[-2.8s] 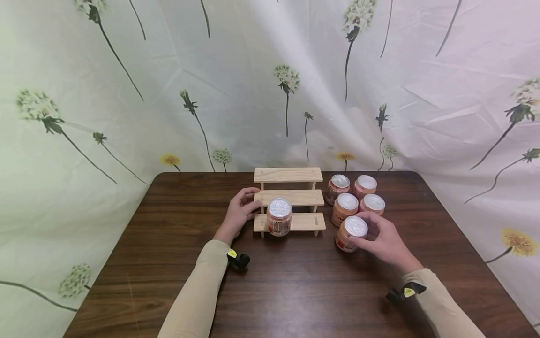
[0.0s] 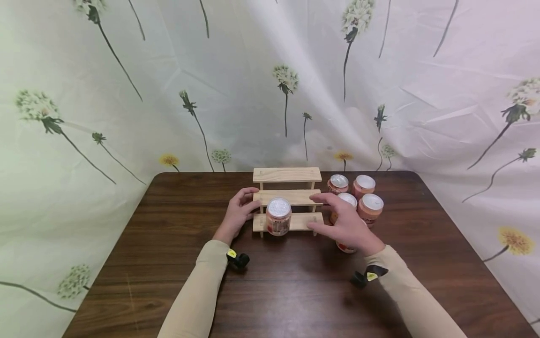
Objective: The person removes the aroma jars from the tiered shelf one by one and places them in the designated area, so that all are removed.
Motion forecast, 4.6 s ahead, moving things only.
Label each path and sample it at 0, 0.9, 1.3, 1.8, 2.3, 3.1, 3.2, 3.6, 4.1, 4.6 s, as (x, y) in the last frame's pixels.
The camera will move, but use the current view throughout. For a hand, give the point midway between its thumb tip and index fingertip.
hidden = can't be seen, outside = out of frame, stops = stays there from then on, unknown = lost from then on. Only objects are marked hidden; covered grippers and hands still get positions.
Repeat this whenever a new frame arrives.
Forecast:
orange aroma jar with silver lid: (278, 217) (278, 217) (279, 217) (280, 217) (284, 216) (305, 214) (307, 214) (320, 213) (340, 208) (365, 205)
right hand: (299, 210) (267, 211) (264, 209) (264, 210) (269, 210) (290, 207) (293, 206) (307, 204) (328, 200) (354, 197)

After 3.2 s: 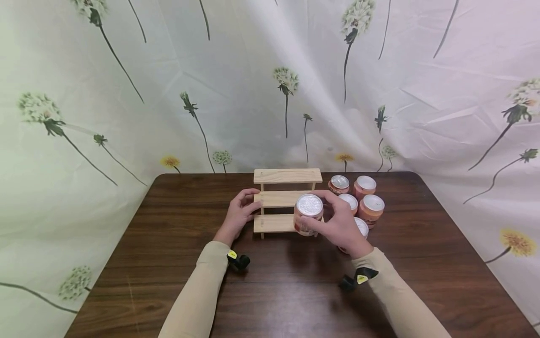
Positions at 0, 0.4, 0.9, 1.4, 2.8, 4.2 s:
orange aroma jar with silver lid: (308, 215) (321, 214) (341, 209) (366, 206) (389, 223) (379, 235)
right hand: (294, 207) (308, 205) (328, 201) (354, 198) (378, 215) (367, 227)

